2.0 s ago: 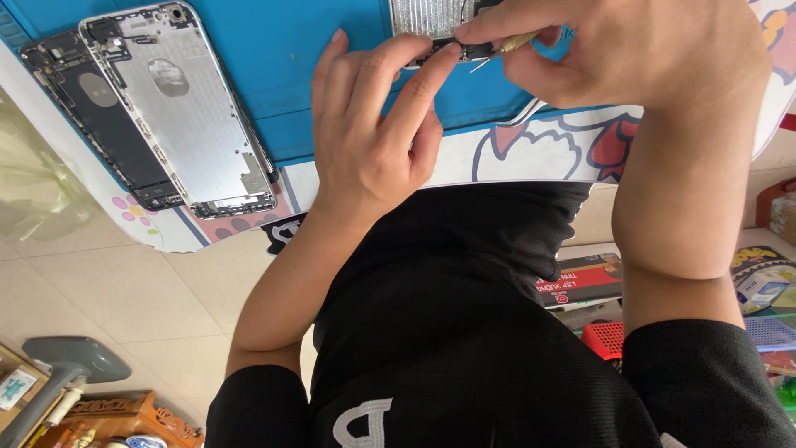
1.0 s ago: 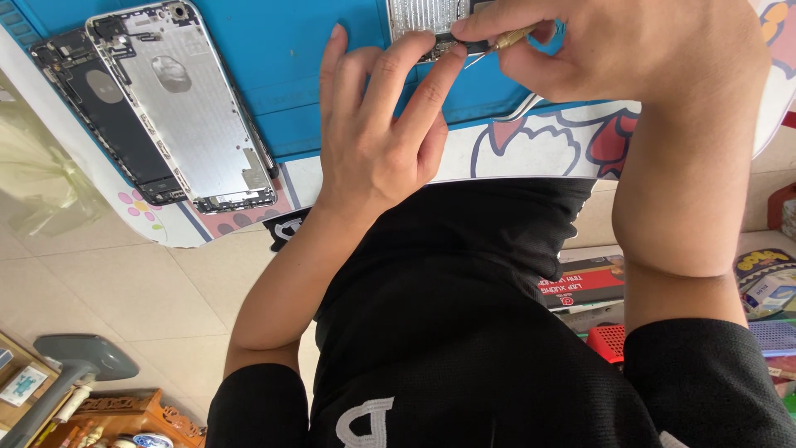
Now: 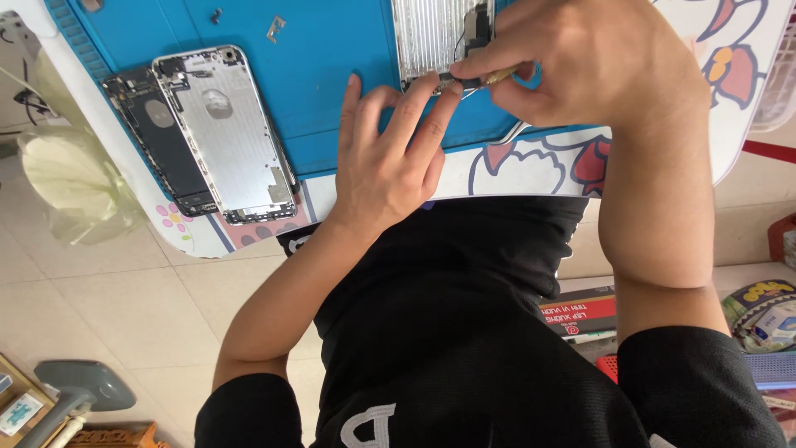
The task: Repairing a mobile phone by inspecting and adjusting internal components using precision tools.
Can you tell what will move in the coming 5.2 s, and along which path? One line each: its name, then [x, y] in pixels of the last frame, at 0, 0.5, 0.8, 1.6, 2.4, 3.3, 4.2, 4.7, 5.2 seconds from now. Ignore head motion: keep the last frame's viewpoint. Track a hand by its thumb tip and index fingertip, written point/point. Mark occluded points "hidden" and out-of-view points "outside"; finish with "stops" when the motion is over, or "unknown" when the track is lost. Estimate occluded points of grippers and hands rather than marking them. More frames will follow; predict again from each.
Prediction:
gold precision screwdriver: [501, 75] [507, 77] [506, 76] [508, 75] [500, 84] [513, 73] [505, 90] [510, 94] [503, 91]
left hand: [431, 136]/[453, 85] [433, 134]/[453, 81] [436, 136]/[454, 82] [436, 132]/[451, 79] [415, 107]/[434, 58] [419, 52]/[420, 31] [439, 54]/[407, 43] [443, 52]/[415, 31] [443, 49]/[420, 33]
right hand: [497, 69]/[471, 68] [502, 78]/[468, 70] [503, 78]/[471, 71] [503, 77]/[460, 55] [498, 85]/[473, 56] [517, 69]/[477, 49] [503, 77]/[465, 63] [507, 84]/[474, 62] [499, 75]/[471, 59]

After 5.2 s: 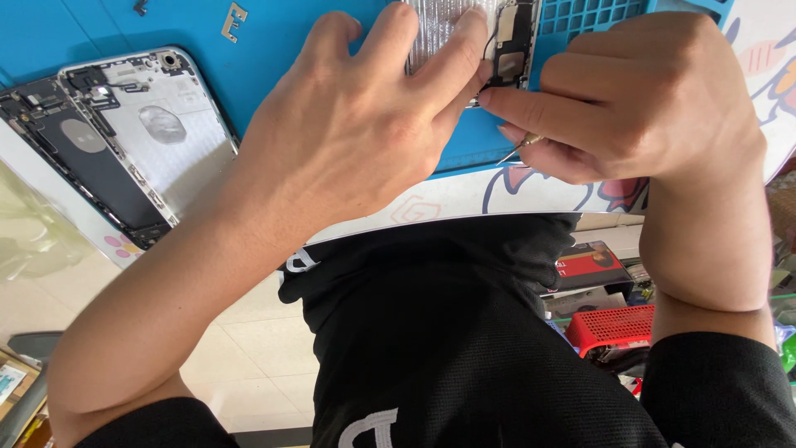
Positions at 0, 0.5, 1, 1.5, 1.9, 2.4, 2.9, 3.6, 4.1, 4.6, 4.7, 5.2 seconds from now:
gold precision screwdriver: [532, 138] [530, 136] [534, 140] [534, 138] [529, 139] [536, 145] [540, 153] [538, 152] [545, 151] [547, 147] stops
left hand: [463, 94]/[431, 65] [452, 90]/[440, 63] [455, 90]/[433, 53] [443, 97]/[428, 67] [437, 109]/[428, 65] [428, 111]/[423, 69] [434, 108]/[418, 87] [432, 112]/[425, 94] [438, 110]/[412, 92] [424, 106]/[409, 91] [426, 104]/[408, 98] [414, 108]/[419, 100]
right hand: [527, 113]/[495, 98] [509, 127]/[509, 102] [505, 139]/[497, 103] [508, 135]/[515, 105] [500, 149]/[508, 107] [513, 148]/[511, 104] [501, 149]/[504, 108] [500, 153]/[509, 105] [508, 151]/[499, 104] [507, 151]/[502, 99] [510, 154]/[504, 99] [509, 149]/[508, 102]

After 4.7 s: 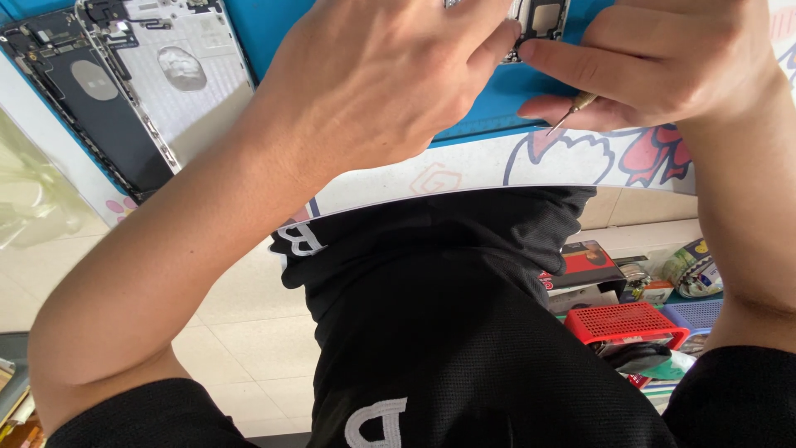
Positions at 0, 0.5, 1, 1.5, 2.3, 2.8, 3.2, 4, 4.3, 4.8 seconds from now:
left hand: [471, 40]/[451, 35] [456, 47]/[461, 40] [479, 59]/[481, 25] [488, 54]/[487, 26] [483, 57]/[482, 25] [484, 61]/[484, 29] [477, 61]/[476, 34] [474, 62]/[470, 34] stops
right hand: [543, 110]/[544, 48] [542, 106]/[547, 53] [537, 114]/[539, 62] [532, 114]/[536, 59] [534, 120]/[539, 68] [532, 114]/[540, 61] [536, 119]/[541, 62] stops

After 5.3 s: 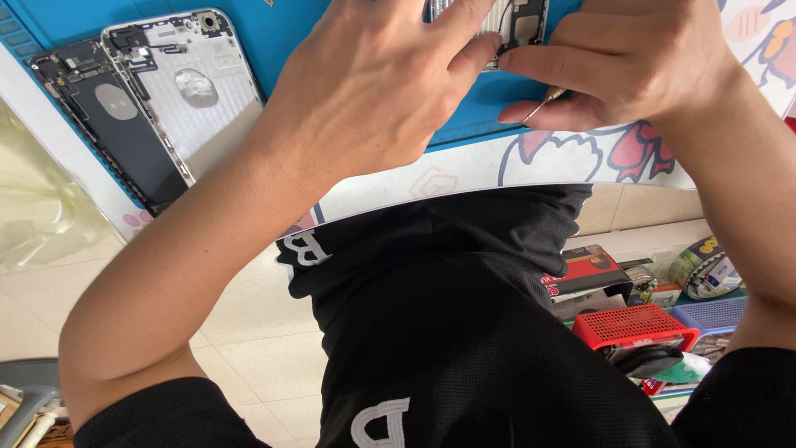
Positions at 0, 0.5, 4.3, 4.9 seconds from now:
left hand: [458, 62]/[456, 41] [429, 65]/[458, 42] [406, 205]/[431, 196] [405, 210]/[427, 202]

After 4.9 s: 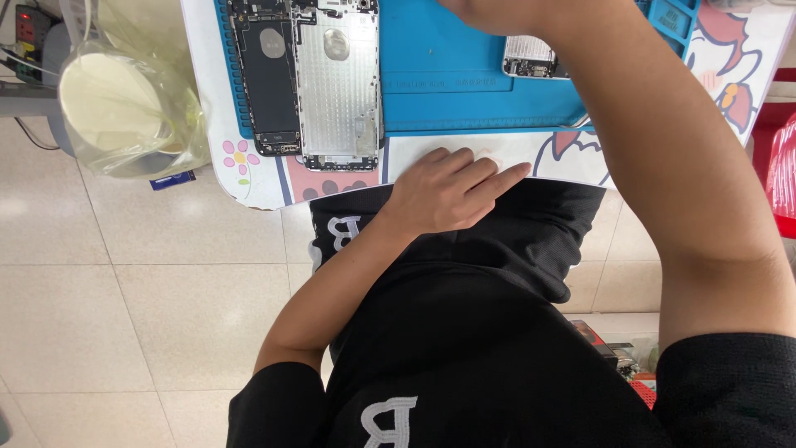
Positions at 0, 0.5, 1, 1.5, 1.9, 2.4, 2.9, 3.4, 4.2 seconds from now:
gold precision screwdriver: hidden [550, 50] [591, 71] [618, 33] [612, 33] [617, 35] [613, 66] [607, 78] [615, 81]
small metal bracket: hidden hidden [562, 93] [560, 59] [561, 59] [562, 61] [559, 59] [558, 61] [558, 72]
left hand: [493, 182]/[525, 162] [505, 162]/[515, 114] [559, 90]/[556, 85] [554, 63]/[552, 57] [530, 93]/[558, 53] [512, 105]/[552, 59] stops

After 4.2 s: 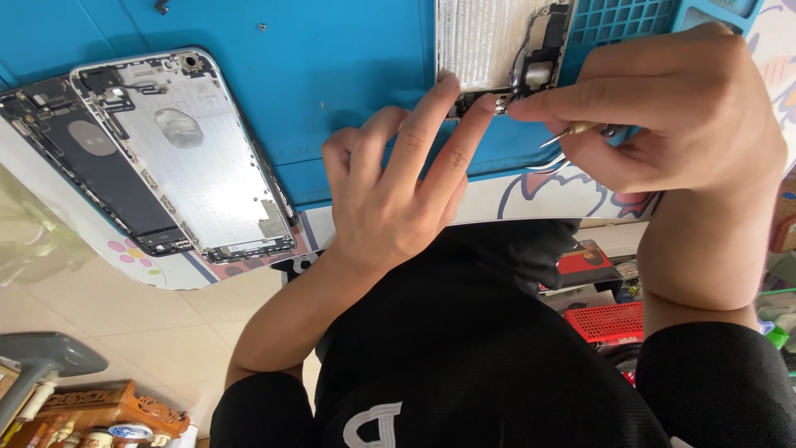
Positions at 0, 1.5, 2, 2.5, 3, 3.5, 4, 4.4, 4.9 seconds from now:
gold precision screwdriver: [582, 127] [567, 120] [601, 81] [610, 93] [535, 74] [438, 99] [378, 83] [364, 78] [563, 61]
small metal bracket: [500, 106] [501, 105] [497, 114] [487, 121] stops
tiny screw: hidden hidden hidden hidden hidden [239, 90] [239, 90] [239, 83] [396, 107]
left hand: [440, 145]/[481, 95] [440, 155]/[489, 116] [444, 163]/[491, 127] [484, 243]/[501, 235] [491, 269]/[470, 264] [493, 294]/[466, 287] [499, 293]/[473, 281] [498, 287]/[473, 274] [471, 257]/[430, 260]
right hand: [571, 106]/[531, 99] [562, 104]/[537, 106] [564, 98]/[574, 71] [571, 92]/[606, 73] [501, 107]/[507, 74] [357, 100]/[367, 96] [362, 73]/[323, 75] [335, 70]/[307, 63] [542, 56]/[524, 57]

